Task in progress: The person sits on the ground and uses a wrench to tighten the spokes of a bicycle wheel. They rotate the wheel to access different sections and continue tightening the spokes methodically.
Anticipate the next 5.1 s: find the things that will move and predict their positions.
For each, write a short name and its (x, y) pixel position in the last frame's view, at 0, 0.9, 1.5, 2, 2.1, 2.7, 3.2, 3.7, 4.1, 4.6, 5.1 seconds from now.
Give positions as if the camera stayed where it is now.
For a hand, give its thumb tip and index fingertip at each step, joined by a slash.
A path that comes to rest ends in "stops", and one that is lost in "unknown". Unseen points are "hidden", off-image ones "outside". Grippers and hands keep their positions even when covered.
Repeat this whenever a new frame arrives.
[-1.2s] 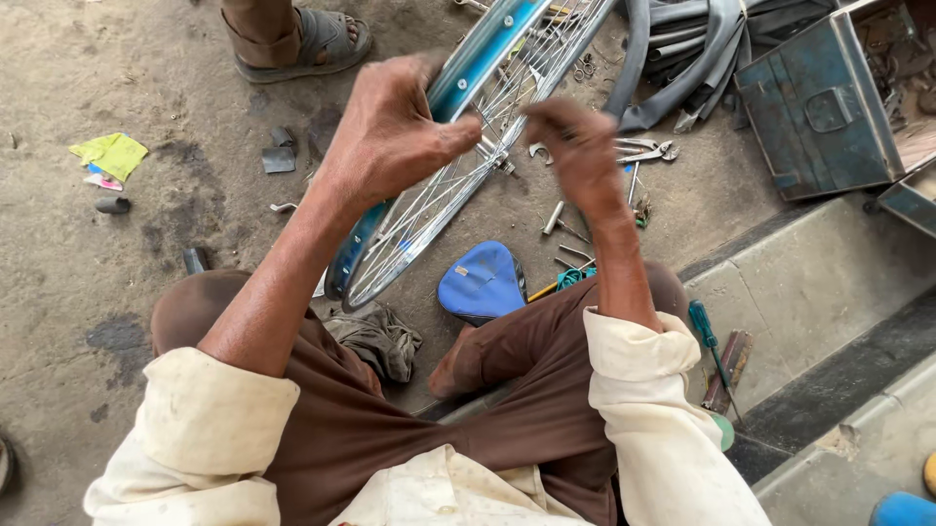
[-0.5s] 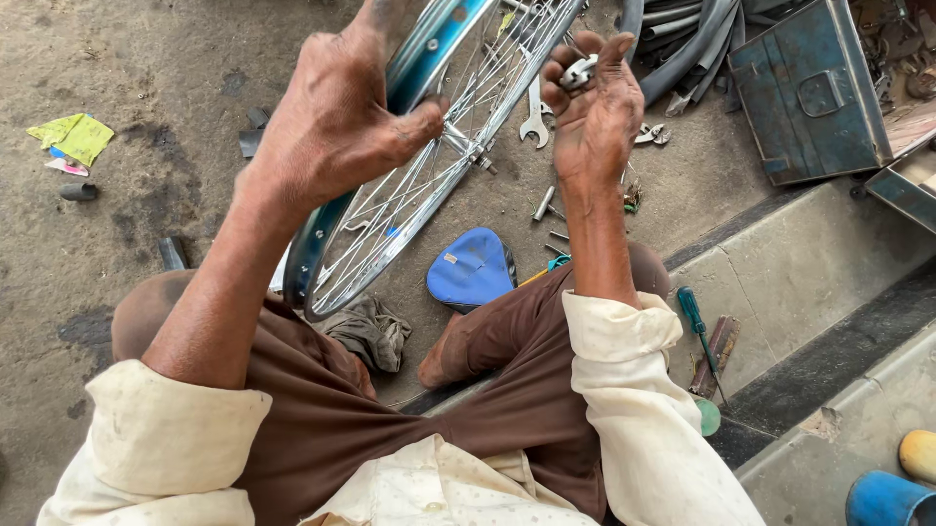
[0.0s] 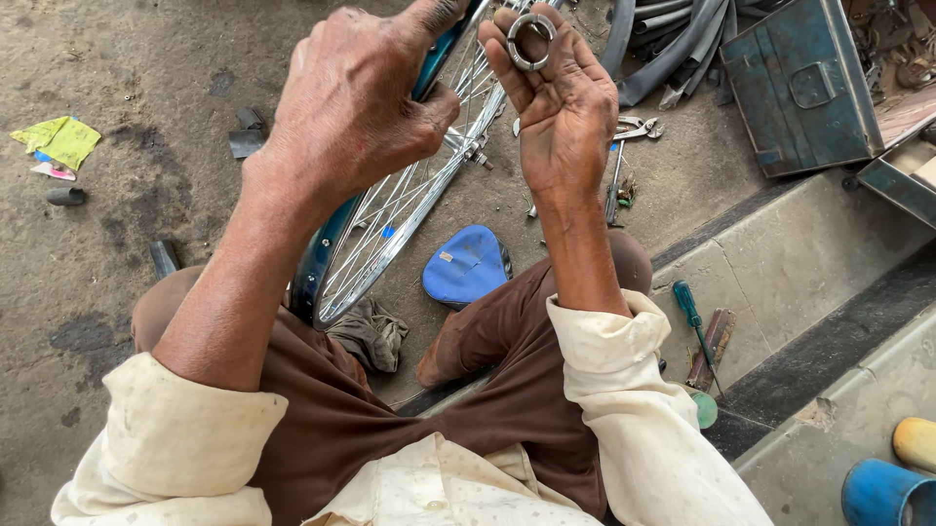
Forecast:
bicycle wheel with blue and chrome rim: (431, 146) (470, 117) (466, 121) (460, 125) (465, 128) (473, 130) (478, 143) (494, 110) (486, 107) (483, 121) (480, 113)
round metal spoke wrench: (531, 41) (597, 30) (485, 32) (482, 28) (493, 29) (498, 34) (494, 44) (494, 55) (499, 52) (499, 69) (519, 34)
left hand: (438, 93)/(441, 8) (445, 66)/outside (448, 77)/outside (444, 80)/outside (444, 86)/outside (432, 103)/(477, 3) (444, 114)/(491, 8) (442, 118)/outside (452, 114)/outside (460, 118)/outside (459, 109)/outside
right hand: (577, 34)/(538, 6) (653, 45)/(611, 7) (480, 57)/(496, 27) (495, 48)/(502, 9) (516, 38)/(505, 9) (475, 44)/(488, 8) (460, 41)/(455, 20) (526, 15)/outside (522, 22)/(491, 5) (509, 46)/(488, 28) (529, 50)/(541, 29)

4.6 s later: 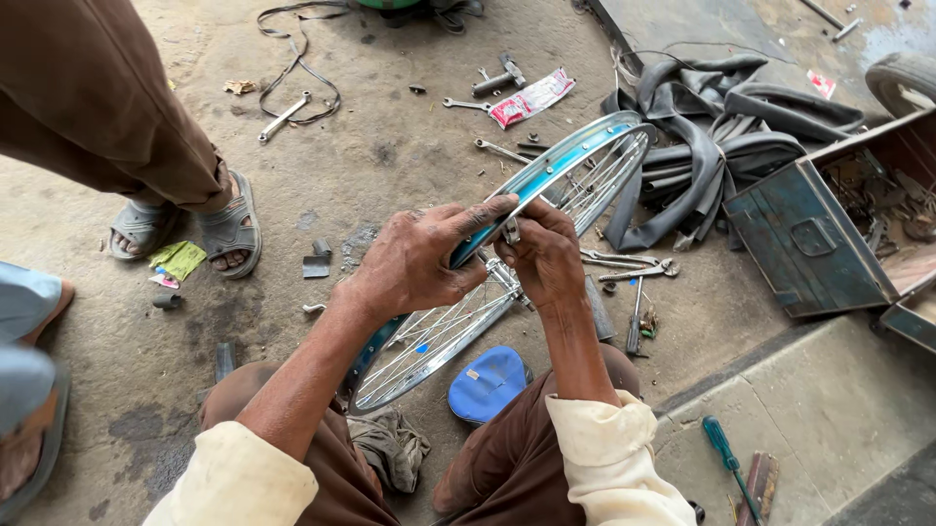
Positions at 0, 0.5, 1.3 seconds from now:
round metal spoke wrench: (512, 231) (526, 209) (543, 202)
right hand: (520, 215)/(504, 203) (534, 220)/(543, 206) (538, 201)/(547, 183)

